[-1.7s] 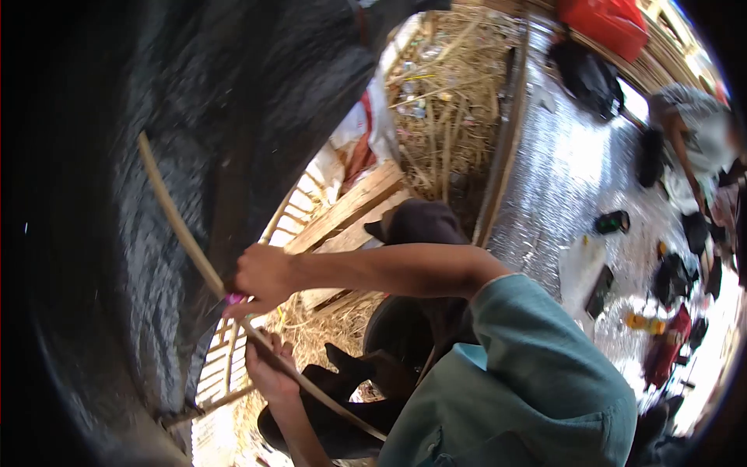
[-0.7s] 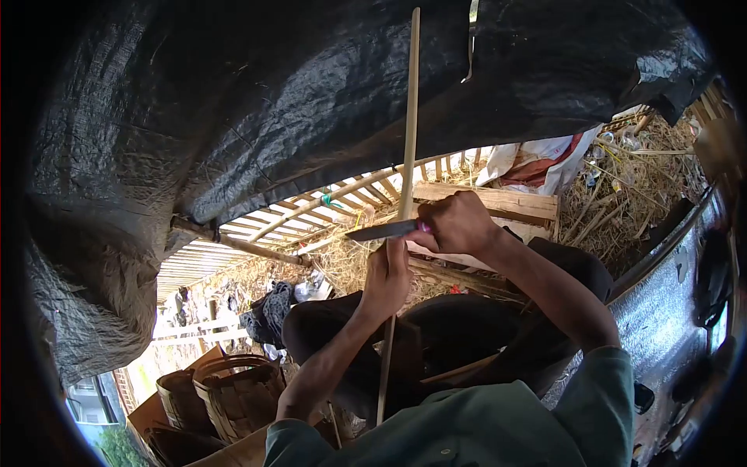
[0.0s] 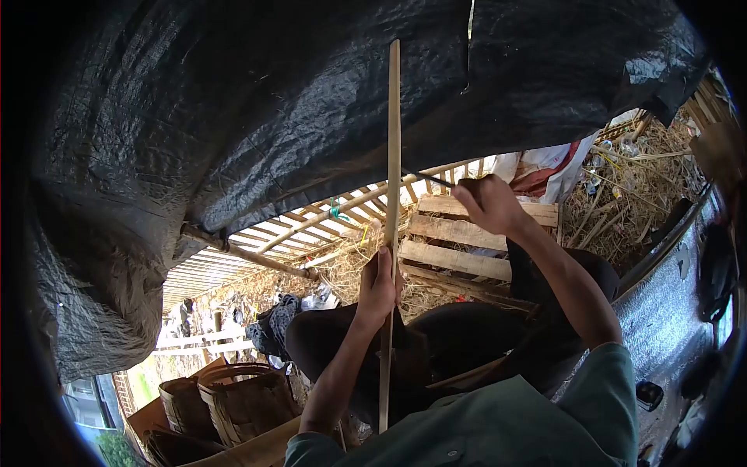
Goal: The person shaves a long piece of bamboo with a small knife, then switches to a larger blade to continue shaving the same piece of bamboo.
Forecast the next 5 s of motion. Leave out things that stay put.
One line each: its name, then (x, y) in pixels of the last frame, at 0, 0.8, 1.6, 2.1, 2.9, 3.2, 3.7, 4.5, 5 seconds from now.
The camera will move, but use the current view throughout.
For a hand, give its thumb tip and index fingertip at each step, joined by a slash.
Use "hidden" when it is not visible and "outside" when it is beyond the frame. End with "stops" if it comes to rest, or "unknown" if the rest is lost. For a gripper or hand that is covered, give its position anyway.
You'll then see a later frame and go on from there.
long bamboo strip: (391, 233) (405, 240) (411, 244) (396, 276) (389, 278) (381, 284) (374, 277) (335, 232) (334, 240)
small knife with pink handle: (448, 184) (449, 156) (452, 168) (645, 303) (606, 392) (606, 392) hidden hidden hidden
large blade with metal handle: hidden hidden hidden hidden (689, 389) (690, 354) (416, 176) (377, 178) (385, 219)
left hand: (381, 245)/(396, 272) (394, 262)/(413, 285) (416, 269)/(416, 288) (394, 285)/(406, 302) (390, 292)/(407, 305) (379, 288)/(399, 309) (375, 280)/(393, 299) (325, 249)/(348, 270) (322, 247)/(346, 274)
right hand: (453, 192)/(469, 201) (460, 156)/(481, 175) (434, 178)/(448, 168) (612, 261)/(619, 258) unknown

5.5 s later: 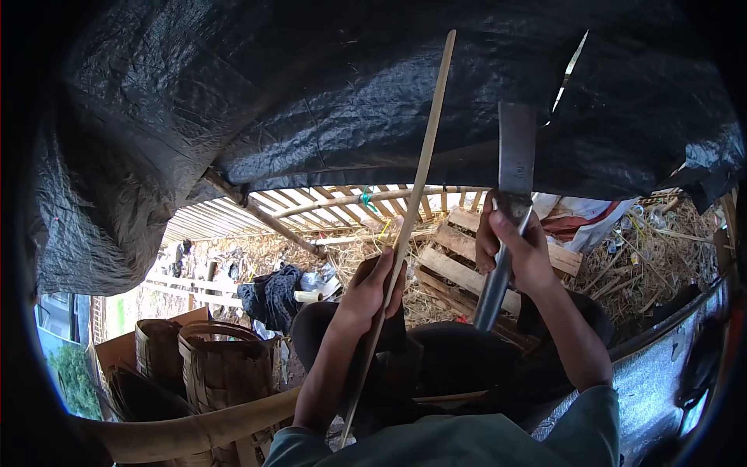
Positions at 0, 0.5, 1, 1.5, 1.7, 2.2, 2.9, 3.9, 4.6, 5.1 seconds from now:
long bamboo strip: (403, 239) (432, 240) (430, 245) (428, 236) (431, 235) (445, 248) (441, 233) (465, 246) (456, 252) (441, 243)
large blade with metal handle: (510, 210) (458, 258) (467, 229) (460, 253) (461, 255) (490, 190) (485, 218) (507, 164) (546, 185) (486, 212)
left hand: (387, 246)/(402, 280) (415, 246)/(421, 286) (417, 251)/(431, 273) (417, 237)/(432, 270) (425, 244)/(431, 276) (434, 262)/(446, 284) (426, 249)/(450, 265) (462, 276)/(465, 294) (433, 282)/(449, 305) (434, 228)/(448, 254)
right hand: (491, 218)/(483, 215) (452, 260)/(457, 246) (468, 218)/(470, 212) (462, 254)/(458, 242) (462, 254)/(458, 243) (489, 190)/(490, 188) (485, 215)/(482, 204) (508, 159)/(511, 155) (538, 185)/(542, 178) (479, 214)/(488, 197)

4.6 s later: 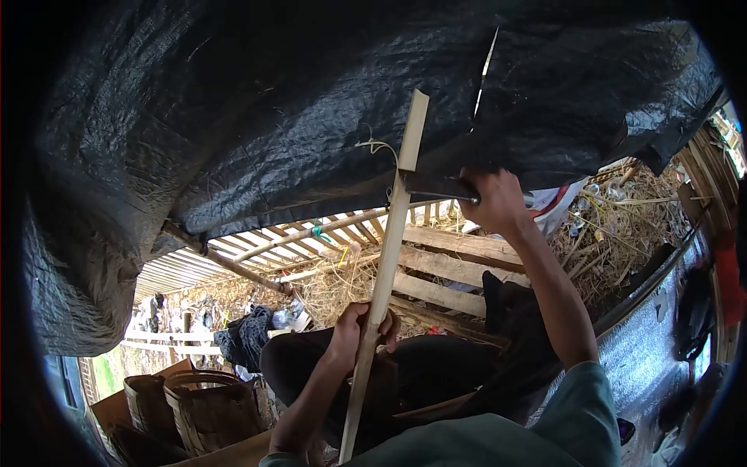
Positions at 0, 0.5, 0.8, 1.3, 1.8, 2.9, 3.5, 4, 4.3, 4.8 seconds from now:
long bamboo strip: (386, 271) (370, 265) (369, 267) (389, 261) (386, 270) (385, 271) (404, 267) (415, 266) (405, 261) (387, 269)
large blade with metal handle: (467, 190) (411, 228) (413, 235) (482, 171) (425, 247) (429, 230) (452, 157) (456, 122) (441, 132) (482, 75)
left hand: (368, 302)/(389, 321) (362, 252)/(379, 274) (362, 255)/(377, 277) (379, 267)/(393, 287) (381, 269)/(393, 287) (379, 264)/(392, 288) (395, 263)/(408, 289) (406, 266)/(414, 291) (396, 263)/(408, 294) (377, 263)/(390, 291)
right hand: (459, 192)/(462, 185) (404, 232)/(410, 214) (383, 261)/(406, 217) (458, 159)/(476, 169) (399, 277)/(425, 241) (402, 247)/(419, 212) (421, 162)/(447, 157) (427, 136)/(452, 128) (416, 149)/(432, 125) (463, 65)/(493, 84)

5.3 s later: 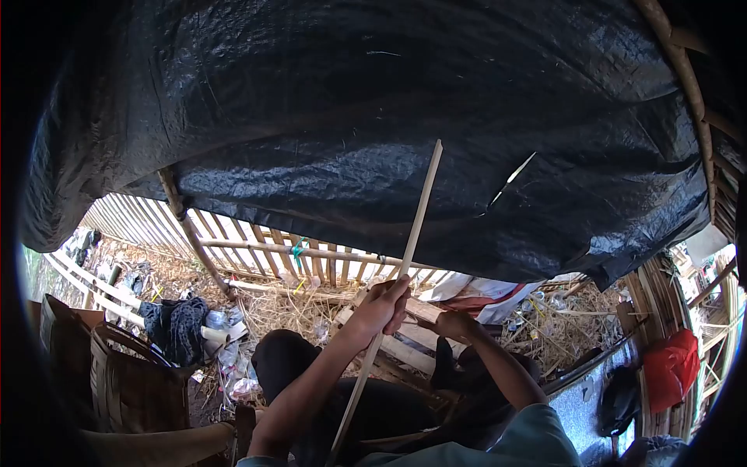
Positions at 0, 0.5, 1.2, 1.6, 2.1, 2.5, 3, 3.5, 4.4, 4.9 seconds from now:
long bamboo strip: (397, 292) (391, 304) (392, 308) (404, 302) (385, 313) (377, 318) (365, 319) (377, 316) (401, 315) (401, 308)
large blade with metal handle: (451, 325) (444, 272) (423, 309) (423, 310) (405, 321) (397, 324) (394, 331) (404, 315) (439, 277) (419, 317)
left hand: (403, 273)/(406, 303) (407, 298)/(411, 300) (391, 320)/(398, 316) (409, 319)/(412, 325) (391, 343)/(392, 342) (384, 353)/(384, 349) (369, 347)/(367, 348) (378, 333)/(384, 334) (405, 332)/(399, 342) (403, 329)/(401, 332)
right hand: (422, 324)/(443, 326) (443, 268)/(440, 284) (406, 316)/(421, 310) (408, 321)/(418, 311) (391, 335)/(399, 315) (383, 338)/(389, 318) (375, 342)/(389, 329) (379, 328)/(399, 313) (420, 272)/(436, 267) (401, 330)/(417, 311)

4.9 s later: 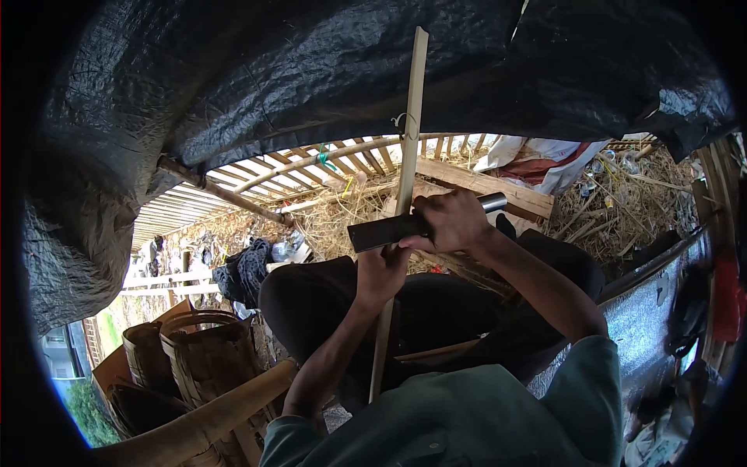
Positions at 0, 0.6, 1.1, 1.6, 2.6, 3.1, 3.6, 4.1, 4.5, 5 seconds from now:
long bamboo strip: (403, 212) (418, 213) (464, 225) (455, 222) (380, 179) (384, 179) (374, 183) (373, 186) (372, 188) (376, 197)
large blade with metal handle: (427, 221) (456, 141) (523, 96) (550, 81) (452, 129) (424, 174) (421, 176) (413, 186) (405, 203) (417, 172)
left hand: (409, 241)/(409, 244) (424, 241)/(416, 243) (454, 277)/(447, 275) (442, 290)/(437, 292) (385, 184)/(397, 203) (388, 198)/(404, 199) (383, 205)/(383, 196) (377, 212)/(379, 206) (372, 223)/(381, 212) (382, 209)/(376, 201)
right hand: (400, 246)/(427, 212) (425, 147)/(455, 132) (496, 79)/(517, 90) (542, 62)/(549, 91) (427, 133)/(443, 124) (388, 206)/(422, 160) (385, 201)/(423, 164) (385, 210)/(412, 177) (378, 223)/(403, 198) (383, 191)/(416, 165)

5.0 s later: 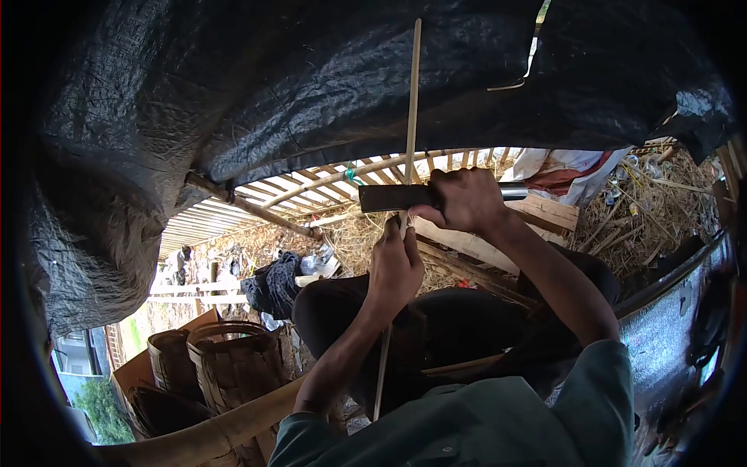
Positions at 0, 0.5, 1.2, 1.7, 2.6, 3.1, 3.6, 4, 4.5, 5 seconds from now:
long bamboo strip: (404, 219) (410, 215) (406, 209) (410, 210) (429, 207) (414, 205) (413, 209) (411, 212) (407, 220) (408, 221)
large blade with metal handle: (442, 195) (496, 119) (434, 230) (446, 194) (481, 131) (451, 214) (449, 222) (456, 183) (451, 213) (443, 217)
left hand: (409, 232)/(404, 224) (418, 240)/(412, 237) (412, 244)/(413, 244) (427, 230)/(419, 227) (443, 236)/(436, 227) (426, 231)/(423, 235) (421, 234)/(421, 236) (424, 232)/(417, 223) (417, 227)/(415, 225) (418, 236)/(417, 227)
right hand: (410, 215)/(442, 187) (473, 112)/(504, 134) (407, 254)/(434, 225) (414, 207)/(447, 188) (454, 124)/(480, 129) (426, 228)/(454, 211) (425, 247)/(452, 220) (425, 208)/(452, 192) (425, 229)/(451, 212) (416, 235)/(445, 214)

